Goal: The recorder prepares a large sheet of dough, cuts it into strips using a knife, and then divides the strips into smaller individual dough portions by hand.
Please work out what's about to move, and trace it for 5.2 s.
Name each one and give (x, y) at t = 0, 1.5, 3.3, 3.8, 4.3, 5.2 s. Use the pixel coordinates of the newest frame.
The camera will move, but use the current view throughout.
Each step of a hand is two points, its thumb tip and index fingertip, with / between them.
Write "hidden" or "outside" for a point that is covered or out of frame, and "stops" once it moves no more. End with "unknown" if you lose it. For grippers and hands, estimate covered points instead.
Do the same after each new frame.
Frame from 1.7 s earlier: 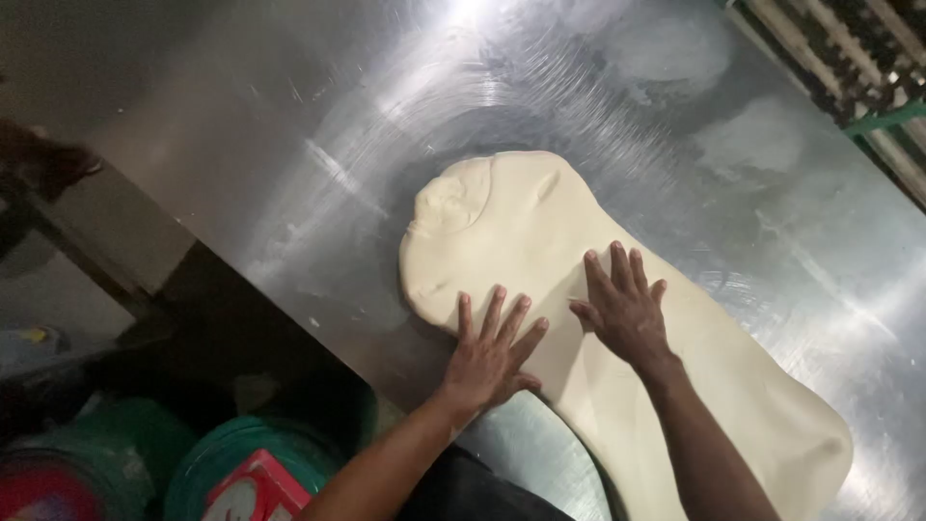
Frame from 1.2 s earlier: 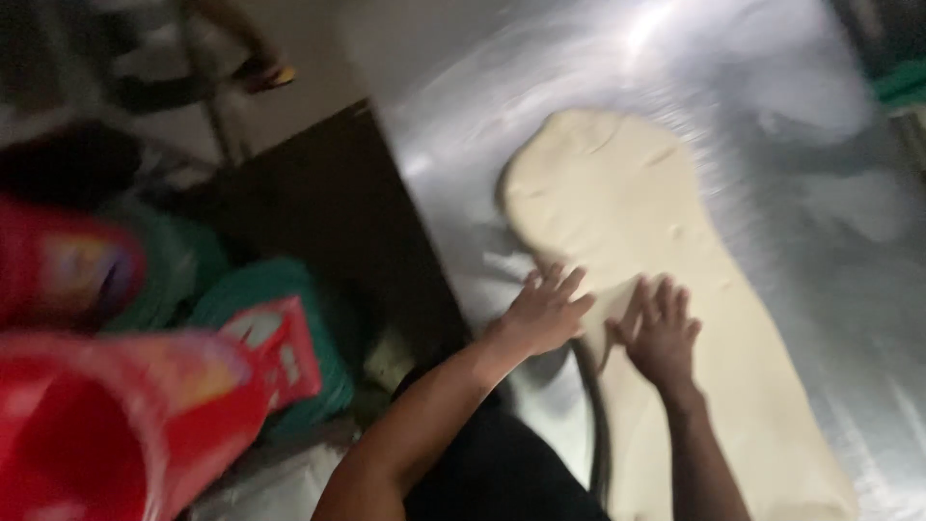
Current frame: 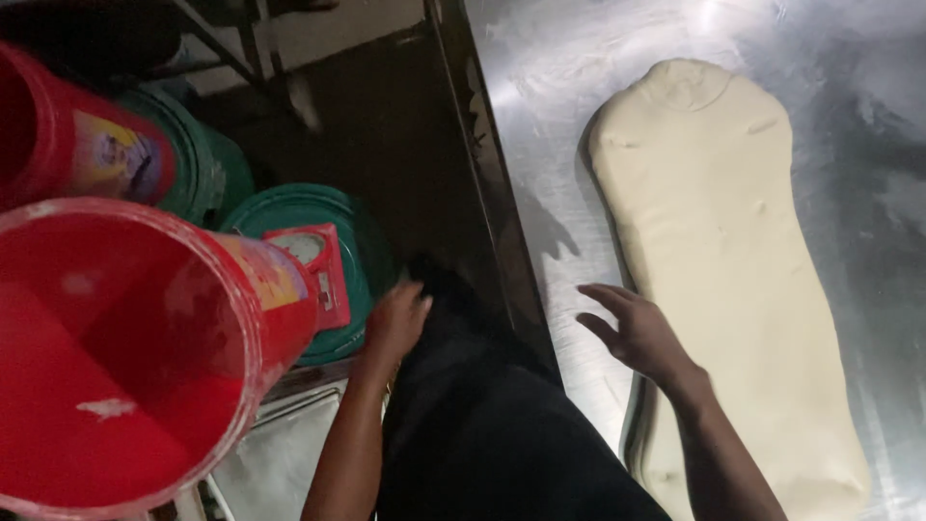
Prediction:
lump of white shortening: hidden hidden hidden (701, 110) (787, 418) hidden
right hand: (577, 321)/(577, 289) (505, 261)/(519, 260) (484, 238)/(499, 238) (502, 251)/(521, 251) (512, 378)/(522, 384) (490, 358)/(499, 364)

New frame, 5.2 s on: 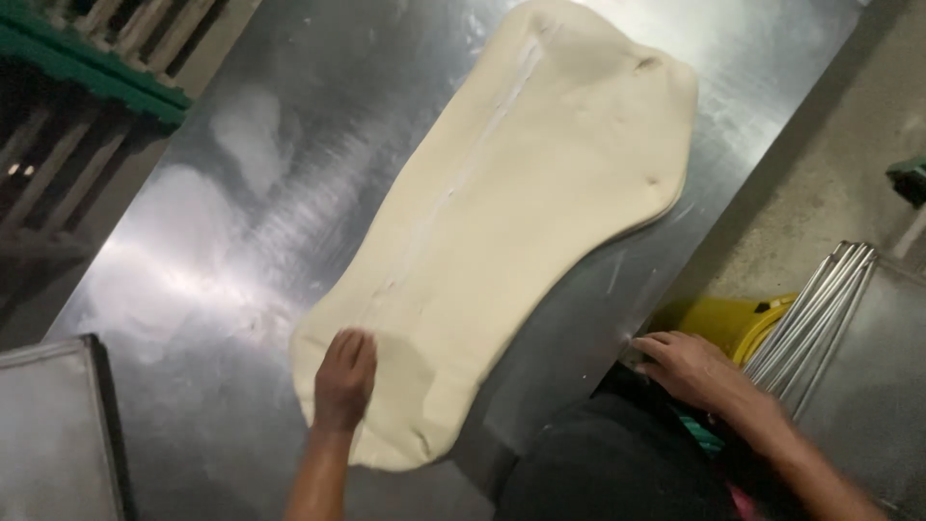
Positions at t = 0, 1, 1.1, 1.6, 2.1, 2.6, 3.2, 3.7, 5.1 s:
lump of white shortening: hidden (681, 114) (681, 114) (681, 114) (631, 104) (642, 128) stops
left hand: (372, 348)/(368, 338) (613, 196)/(616, 189) (564, 259)/(564, 248) (432, 402)/(425, 393) (637, 125)/(632, 119) (497, 271)/(495, 256) (502, 339)/(455, 306) (429, 387)/(386, 374) (461, 238)/(404, 216)
right hand: (641, 369)/(633, 343) (716, 386)/(711, 362) (698, 376)/(694, 353) (664, 380)/(651, 351) (695, 338)/(688, 323) (702, 340)/(702, 321) (671, 351)/(676, 341) (674, 325)/(660, 303) (752, 367)/(737, 345)

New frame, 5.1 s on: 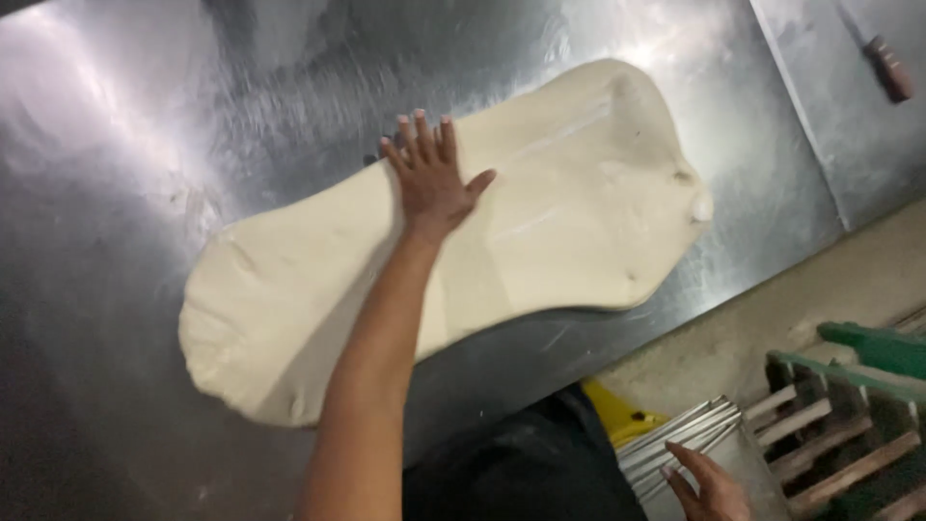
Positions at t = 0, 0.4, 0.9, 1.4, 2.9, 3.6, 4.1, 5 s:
long knife with wooden handle: (865, 43) (865, 43) (865, 43) (865, 43) (865, 43) (865, 43) (865, 43) outside
left hand: (507, 197)/(463, 133) (588, 258)/(599, 199) (728, 198)/(712, 139) (794, 222)/(762, 164) (568, 255)/(548, 202) (660, 72)/(585, 72) (756, 226)/(749, 180) outside/(912, 47)
right hand: (668, 465)/(667, 439) (714, 402)/(704, 377) (799, 352)/(786, 334) (805, 334)/(796, 316) (792, 366)/(786, 344) (855, 303)/(841, 287) (909, 151)/(892, 133) outside

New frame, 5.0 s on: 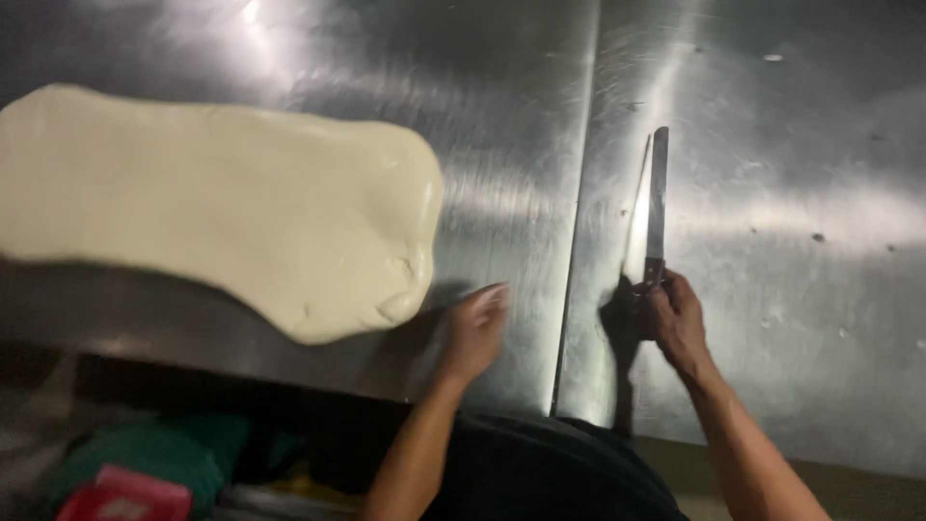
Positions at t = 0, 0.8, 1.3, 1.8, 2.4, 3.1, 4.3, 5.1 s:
long knife with wooden handle: (655, 243) (400, 295) (425, 192) (405, 243) (337, 443) (338, 214) (327, 451) (345, 168)
short bent dough strip: hidden hidden hidden (439, 221) (479, 225) (631, 191) stops
medium dough strip: hidden hidden hidden hidden hidden (379, 182) (402, 216) (451, 192)
left hand: (504, 305)/(501, 288) (415, 318)/(392, 303) (435, 241)/(421, 188) (410, 294)/(406, 245) (341, 500)/(334, 456) (362, 265)/(339, 214) (352, 491)/(335, 453) (368, 222)/(348, 170)
right hand: (651, 291)/(653, 278) (447, 184)/(454, 148) (448, 185)/(449, 163) (451, 171)/(450, 162) (534, 168)/(548, 159) (370, 170)/(378, 140) (435, 152)/(448, 136) (367, 147)/(375, 123)

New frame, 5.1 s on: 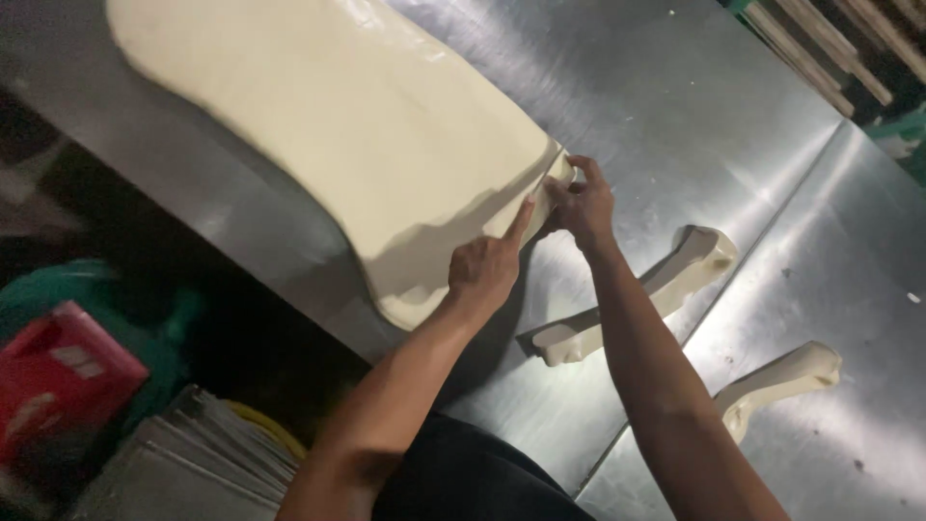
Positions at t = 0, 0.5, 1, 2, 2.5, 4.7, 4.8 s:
long knife with wooden handle: (530, 195) (486, 238) (373, 394) (531, 156) (395, 310) hidden (293, 245)
long dough strip: (547, 195) (511, 235) (567, 242) (576, 273) stops
long dough strip: hidden hidden hidden (544, 162) (471, 228) (524, 267) (524, 267)
left hand: (507, 251)/(527, 197) (455, 282)/(483, 239) (346, 448)/(360, 406) (511, 196)/(530, 150) (359, 363)/(385, 315) unknown
right hand: (547, 181)/(565, 162) (549, 191)/(563, 181) (681, 201)/(710, 192) (535, 177)/(548, 165) (536, 164)/(556, 161) (504, 176)/(527, 180) (501, 198)/(526, 195)

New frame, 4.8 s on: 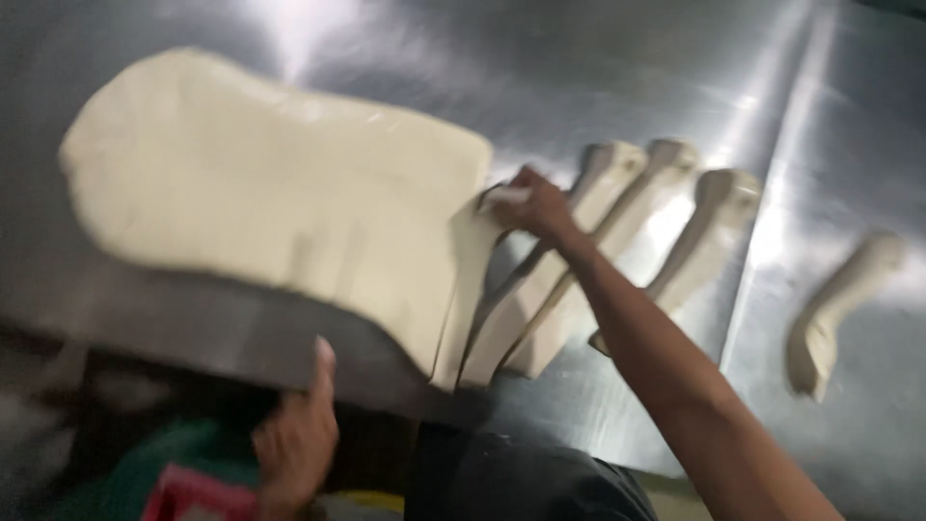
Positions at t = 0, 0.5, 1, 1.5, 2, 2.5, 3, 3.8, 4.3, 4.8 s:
long knife with wooden handle: (321, 344) (277, 265) stops
long dough strip: (467, 282) (470, 394) outside outside outside (922, 441) (899, 435) (916, 433) outside (881, 434)
left hand: (327, 397)/(323, 355) (456, 338)/(460, 312) (648, 513)/(644, 467) (871, 496)/(894, 437) (775, 483)/(773, 454) (829, 398)/(824, 349) outside outside outside outside
right hand: (490, 205)/(512, 188) (573, 475)/(606, 450) outside outside (853, 497)/(882, 459) outside outside outside outside outside

